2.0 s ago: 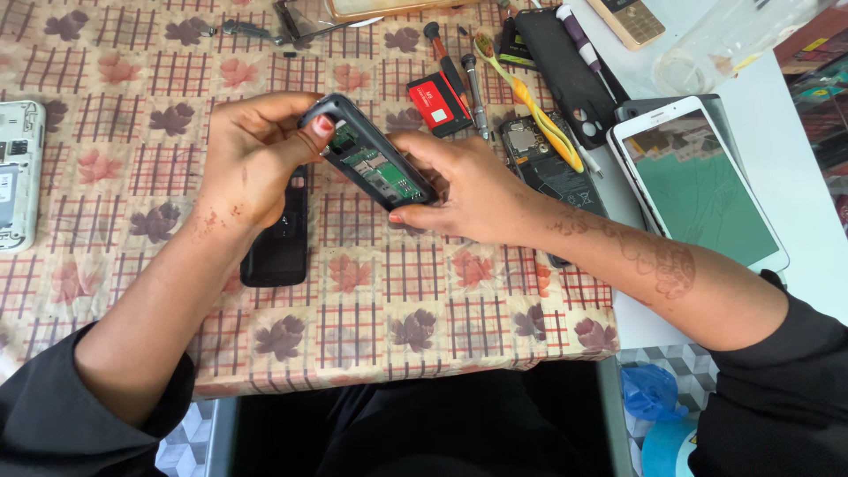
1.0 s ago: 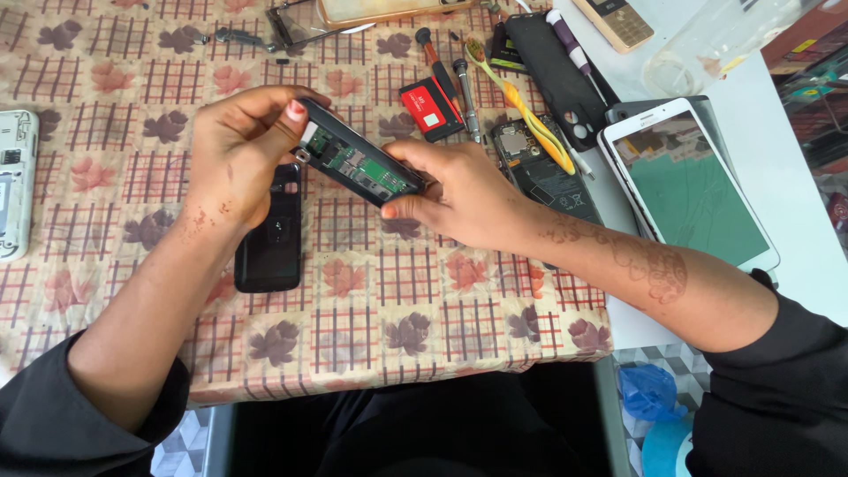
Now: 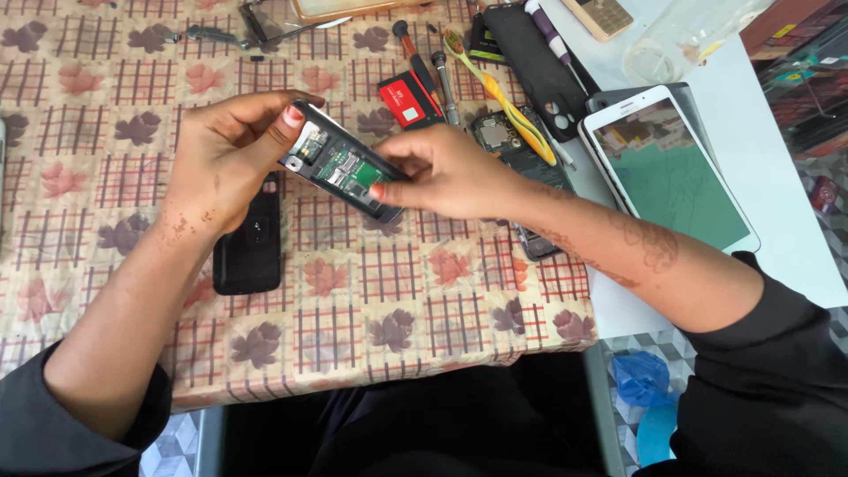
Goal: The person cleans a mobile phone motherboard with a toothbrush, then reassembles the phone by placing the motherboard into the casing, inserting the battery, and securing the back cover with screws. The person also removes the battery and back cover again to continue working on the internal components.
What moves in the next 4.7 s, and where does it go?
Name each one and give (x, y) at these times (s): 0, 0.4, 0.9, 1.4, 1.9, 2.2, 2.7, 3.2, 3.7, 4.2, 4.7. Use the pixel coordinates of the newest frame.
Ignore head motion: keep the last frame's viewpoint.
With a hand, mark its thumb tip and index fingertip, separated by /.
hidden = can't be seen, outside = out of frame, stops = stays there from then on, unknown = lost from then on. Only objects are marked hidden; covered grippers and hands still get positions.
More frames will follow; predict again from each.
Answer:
small phone with open back: (344, 164) (347, 161) (342, 142) (341, 164) (364, 193) (368, 200) (367, 203) (371, 208) stops
red and black battery: (411, 102) (411, 102) (411, 102) (411, 102) (407, 105) (411, 101) (410, 97) (386, 207) (378, 225) (367, 224) (370, 215)
left hand: (297, 116)/(311, 106) (346, 197)/(345, 121) (341, 165)/(339, 142) (337, 177)/(324, 106) (356, 211)/(341, 126) (358, 211)/(341, 115) (350, 196)/(339, 145) (343, 201)/(338, 148) (336, 176)/(336, 150) (336, 174)/(337, 153) (359, 241)/(337, 148)
right hand: (372, 198)/(359, 174) (383, 182)/(385, 172) (371, 182)/(373, 157) (411, 101)/(408, 99) (427, 136)/(392, 60) (422, 140)/(403, 60) (402, 119)/(404, 49) (415, 251)/(369, 167) (416, 266)/(384, 182) (394, 270)/(384, 188) (396, 269)/(379, 172)

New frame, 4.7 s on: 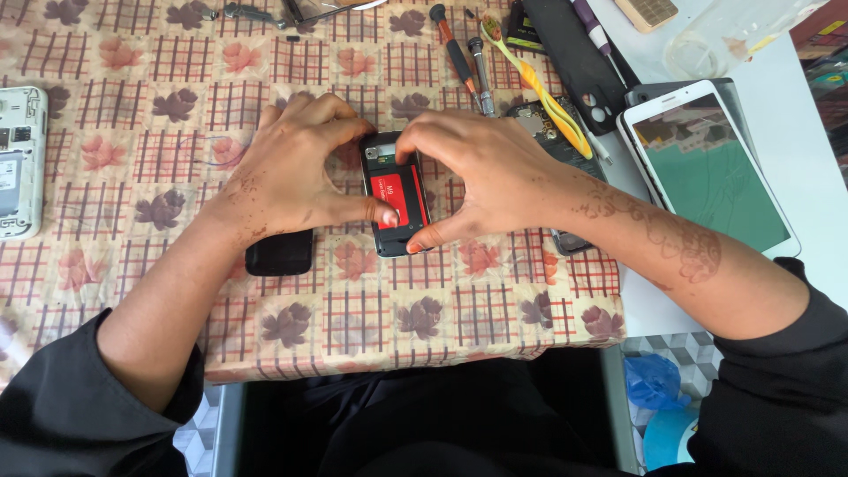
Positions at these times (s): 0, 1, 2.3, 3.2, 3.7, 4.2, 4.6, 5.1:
black phone back cover: (280, 250) (280, 250) (280, 250) (280, 250) (280, 208) (296, 203) stops
orange and black screwdriver: (454, 53) (454, 53) (454, 53) (454, 53) (454, 53) (454, 53) (454, 53) (435, 64)
left hand: (381, 225)/(363, 129) (382, 261)/(358, 125) (390, 226)/(368, 116) (358, 196)/(355, 102) (267, 145)/(281, 125) (307, 139)/(298, 120) (293, 227)/(300, 184) (294, 219)/(294, 189)
right hand: (418, 255)/(407, 155) (420, 249)/(410, 166) (407, 222)/(375, 100) (405, 213)/(375, 111) (419, 209)/(402, 115) (490, 74)/(508, 64) (481, 114)/(480, 45) (474, 108)/(484, 39)

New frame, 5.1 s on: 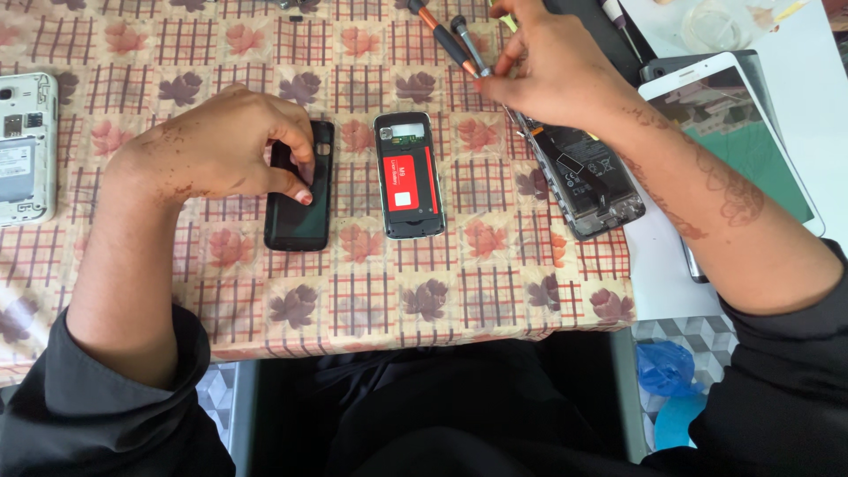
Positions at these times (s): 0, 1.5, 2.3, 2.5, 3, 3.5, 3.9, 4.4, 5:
black phone back cover: (299, 187) (298, 224) stops
silver precision screwdriver: (474, 53) (470, 36) (448, 109) (443, 123) (433, 148) (439, 140) (432, 148) (423, 162) (426, 166)
orange and black screwdriver: (445, 40) (406, 105) stops
left hand: (302, 203)/(302, 173) (384, 179)/(391, 163) (379, 177)/(383, 155) (386, 188)/(388, 149) (388, 193)/(382, 146) (388, 194)/(384, 148) (385, 189)/(382, 146) (376, 188)/(382, 147) (377, 190)/(382, 150)
right hand: (486, 87)/(498, 12) (469, 47)/(464, 41) (440, 148)/(423, 133) (438, 166)/(421, 148) (428, 177)/(411, 163) (433, 170)/(418, 154) (427, 189)/(412, 172) (422, 198)/(405, 187) (423, 202)/(406, 190)

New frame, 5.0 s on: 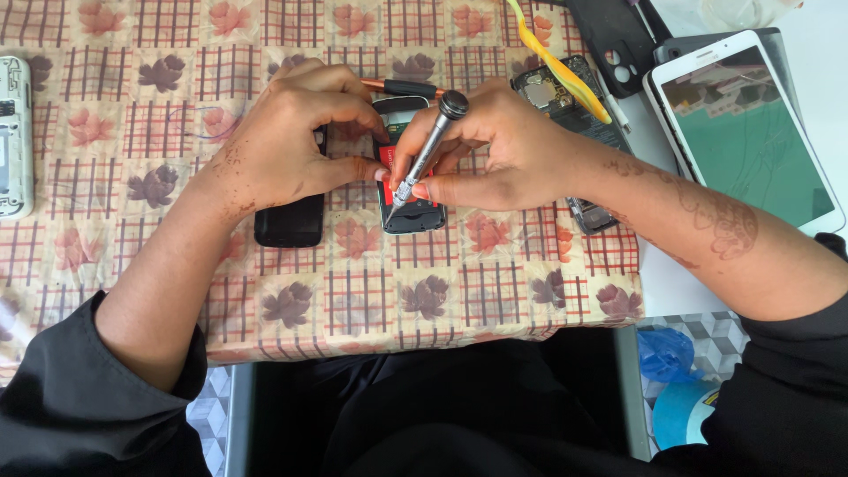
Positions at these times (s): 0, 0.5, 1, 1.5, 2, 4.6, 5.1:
silver precision screwdriver: (424, 154) (422, 160) (426, 163) (418, 173) (356, 203) (387, 206) (380, 225)
left hand: (372, 176)/(377, 135) (373, 233)/(380, 180) (368, 230)/(375, 180) (370, 225)/(371, 181) (362, 205)/(363, 176) unknown
right hand: (420, 189)/(403, 177) (420, 193)/(402, 184) (422, 195)/(404, 185) (413, 204)/(397, 182) (393, 236)/(354, 215) (405, 236)/(374, 174) (382, 267)/(352, 204)

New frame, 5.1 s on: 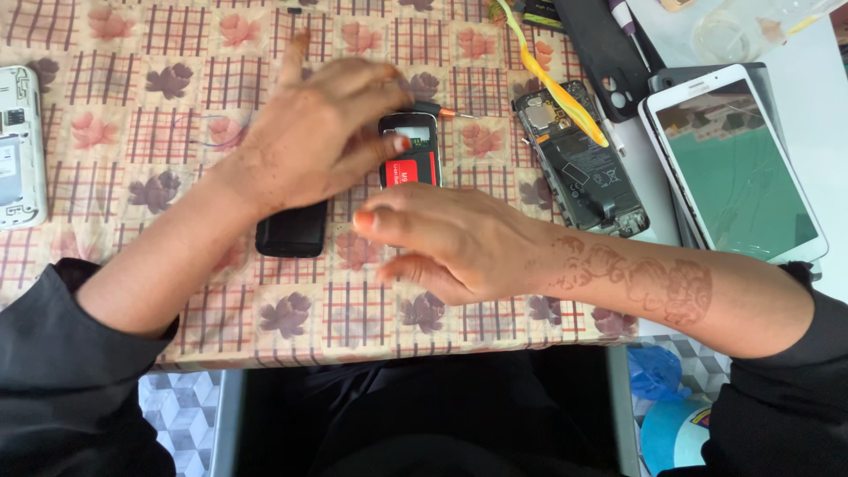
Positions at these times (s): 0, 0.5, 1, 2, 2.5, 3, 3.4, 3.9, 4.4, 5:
small phone with open back: (411, 175) (411, 177) (410, 180) (408, 182) (387, 172) stops
silver precision screwdriver: (379, 236) (386, 210) (388, 208) (408, 176) (483, 96) (461, 162) (457, 128) (468, 102) (456, 111) (437, 147)
left hand: (387, 149)/(396, 96) (389, 166)/(402, 115) (394, 161)/(403, 111) (391, 168)/(401, 109) (268, 87)/(280, 71) (262, 155)/(269, 127) (282, 212)/(286, 181) (308, 201)/(314, 182) (402, 190)/(405, 169) (381, 202)/(390, 179)
right hand: (379, 275)/(354, 217) (396, 242)/(377, 196) (392, 248)/(380, 185) (400, 220)/(410, 114) (476, 116)/(509, 12) (464, 150)/(476, 107) (457, 131)/(466, 60) (459, 115)/(488, 9) (443, 139)/(478, 40) (429, 172)/(458, 111)

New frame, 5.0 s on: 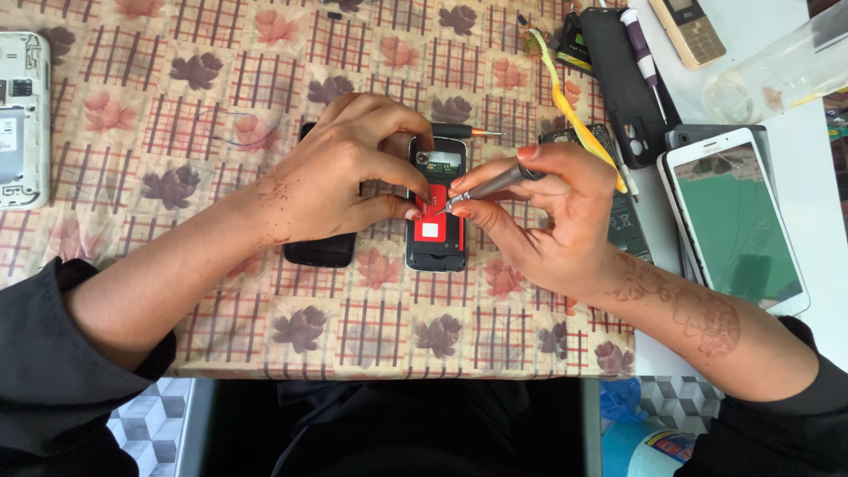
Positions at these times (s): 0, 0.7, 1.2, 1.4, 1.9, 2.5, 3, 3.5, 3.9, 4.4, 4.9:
silver precision screwdriver: (490, 186) (492, 187) (527, 145) (540, 111) (543, 89) (540, 78) (539, 79) (536, 82) stops
left hand: (407, 224)/(421, 202) (403, 225)/(417, 199) (406, 224)/(426, 178) (404, 232)/(430, 163) (401, 233)/(430, 171) (397, 236)/(423, 173) (403, 236)/(425, 172) (409, 224)/(438, 163) (410, 217)/(445, 156) (413, 224)/(439, 166) (415, 224)/(436, 170)
right hand: (471, 205)/(525, 157) (469, 205)/(524, 165) (503, 155)/(576, 115) (518, 120)/(591, 81) (524, 103)/(617, 41) (523, 90)/(607, 29) (524, 97)/(597, 35) (519, 101)/(591, 42) (520, 97)/(589, 44) (514, 100)/(579, 48) (515, 95)/(585, 51)

